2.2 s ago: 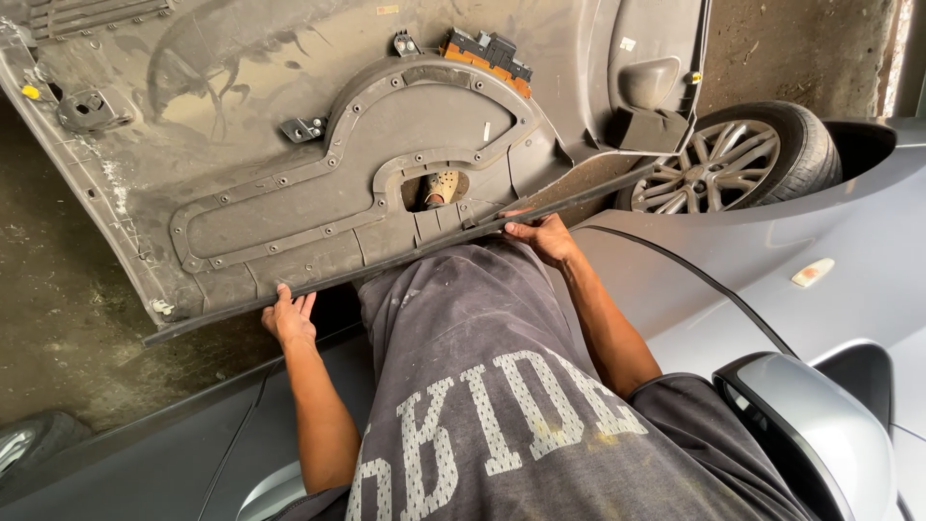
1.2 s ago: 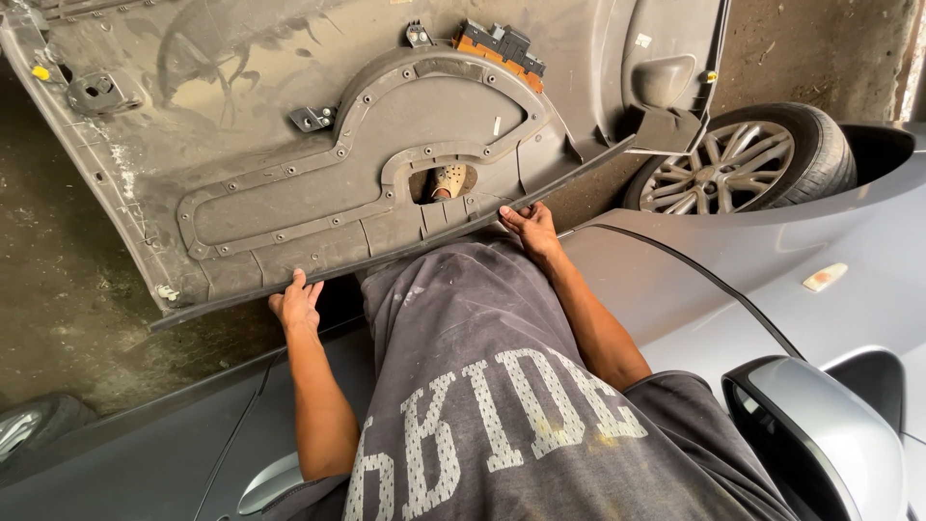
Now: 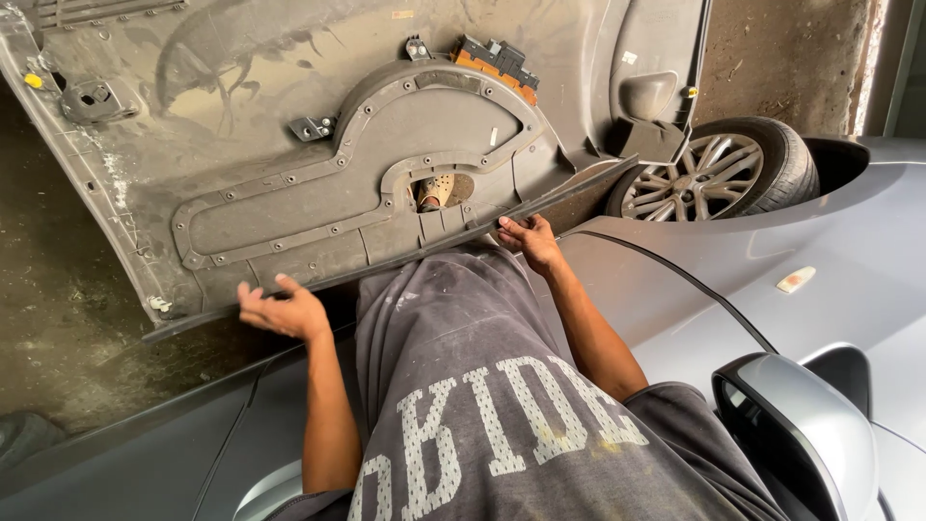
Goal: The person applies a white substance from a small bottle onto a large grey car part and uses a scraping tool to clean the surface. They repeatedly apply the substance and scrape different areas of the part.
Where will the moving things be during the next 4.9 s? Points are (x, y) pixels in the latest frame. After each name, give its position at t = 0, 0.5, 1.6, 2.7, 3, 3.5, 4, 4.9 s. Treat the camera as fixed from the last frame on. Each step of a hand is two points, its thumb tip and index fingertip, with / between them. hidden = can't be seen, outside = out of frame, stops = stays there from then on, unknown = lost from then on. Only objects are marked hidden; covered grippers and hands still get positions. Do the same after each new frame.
large grey car door panel: (362, 142) (379, 135) (375, 127) (368, 135) (368, 139) (368, 139) (368, 133) (366, 130)
left hand: (280, 280)/(242, 285) (469, 209)/(464, 193) (481, 199)/(477, 192) (483, 203)/(470, 211) (490, 215)/(475, 206) stops
right hand: (503, 219)/(507, 215) (520, 211)/(518, 217) (514, 192)/(512, 193) (518, 208)/(517, 210) (517, 217)/(517, 216) (515, 218)/(520, 220) (517, 213)/(516, 215) (507, 217)/(507, 219)

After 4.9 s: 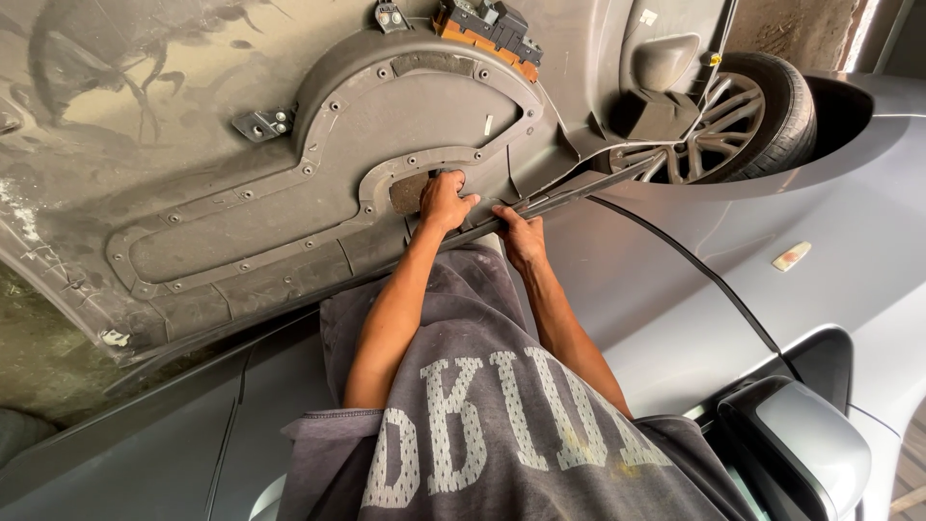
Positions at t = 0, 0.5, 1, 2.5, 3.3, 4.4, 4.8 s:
right hand: (498, 207)/(499, 208) (498, 206)/(499, 206) (523, 204)/(524, 198) (529, 197)/(524, 197) (522, 191)/(527, 194) (507, 194)/(514, 192) (508, 190)/(515, 188)

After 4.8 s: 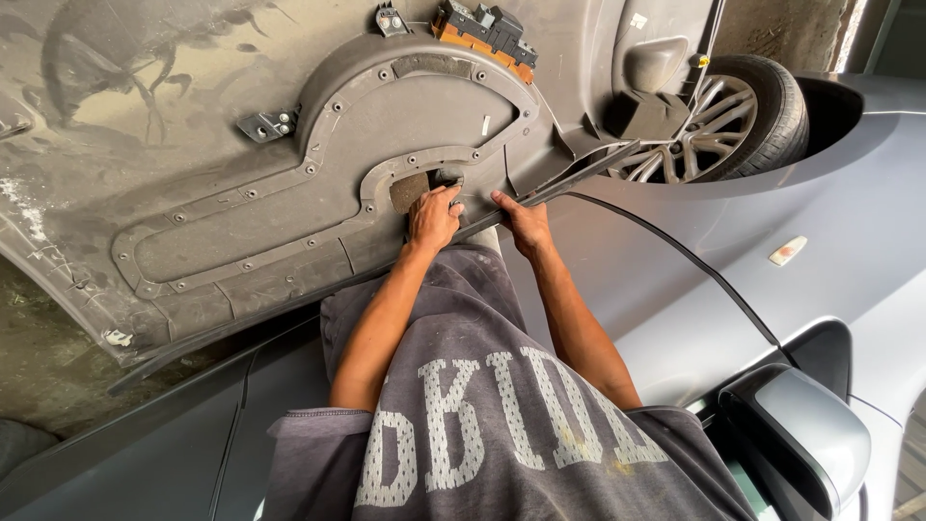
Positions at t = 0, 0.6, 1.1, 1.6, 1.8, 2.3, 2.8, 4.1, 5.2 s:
large grey car door panel: (328, 136) (336, 136) (334, 140) (337, 142) (338, 139) (337, 140) (339, 132) (347, 125) (344, 118)
long black rubber trim strip: (382, 269) (383, 273) (382, 277) (385, 278) (385, 276) (384, 278) (381, 274) (400, 261) (396, 254)
left hand: (460, 206)/(456, 185) (468, 206)/(463, 186) (469, 205)/(465, 185) (470, 207)/(465, 187) (470, 206)/(465, 186) (471, 205)/(467, 185) (476, 201)/(471, 182) (475, 195)/(471, 174) (473, 190)/(469, 170)
right hand: (496, 193)/(503, 191) (560, 192)/(555, 187) (561, 172)/(559, 178) (618, 163)/(620, 154) (614, 174)/(619, 158) (602, 152)/(613, 142) (624, 122)/(606, 132) (614, 141)/(568, 147) (541, 156)/(515, 170)

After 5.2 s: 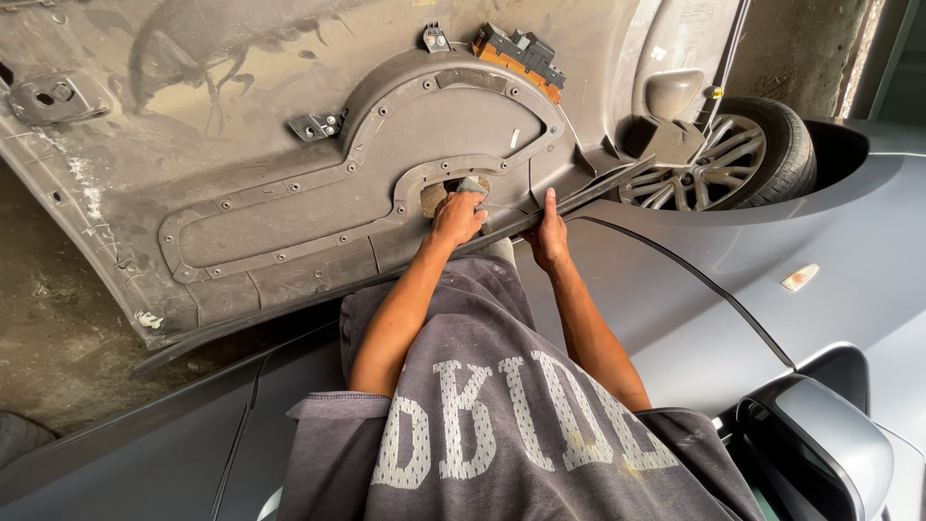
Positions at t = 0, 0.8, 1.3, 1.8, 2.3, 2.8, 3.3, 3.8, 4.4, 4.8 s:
large grey car door panel: (372, 136) (360, 82) (355, 22) stops
long black rubber trim strip: (402, 269) (376, 279) (363, 261) stops
left hand: (485, 215)/(483, 197) (460, 216)/(456, 200) (267, 258)/(268, 243) (85, 254)/(90, 243) outside outside outside outside outside outside
right hand: (554, 191)/(525, 202) (481, 242)/(497, 245) (335, 223)/(348, 206) (92, 269)/(112, 249) outside outside outside outside outside outside

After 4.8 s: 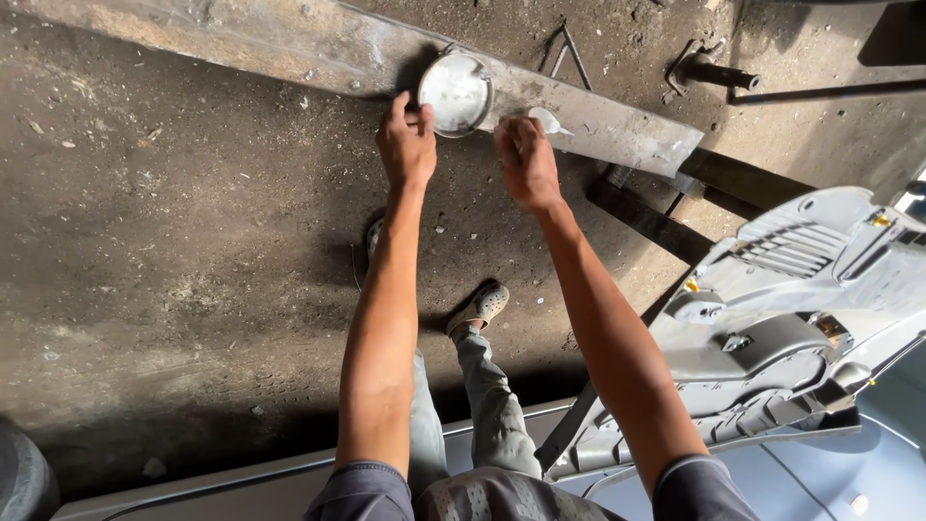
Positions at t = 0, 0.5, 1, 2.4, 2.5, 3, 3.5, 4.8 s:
left hand: (425, 107)/(407, 96) (434, 197)/(415, 179) (499, 322)/(485, 304) (725, 417)/(729, 407) (725, 417)/(727, 407) (720, 414)/(720, 404) stops
right hand: (500, 129)/(504, 125) (715, 329)/(693, 325) (807, 516)/(794, 507) (750, 428)/(746, 424) (745, 425)/(740, 422) stops

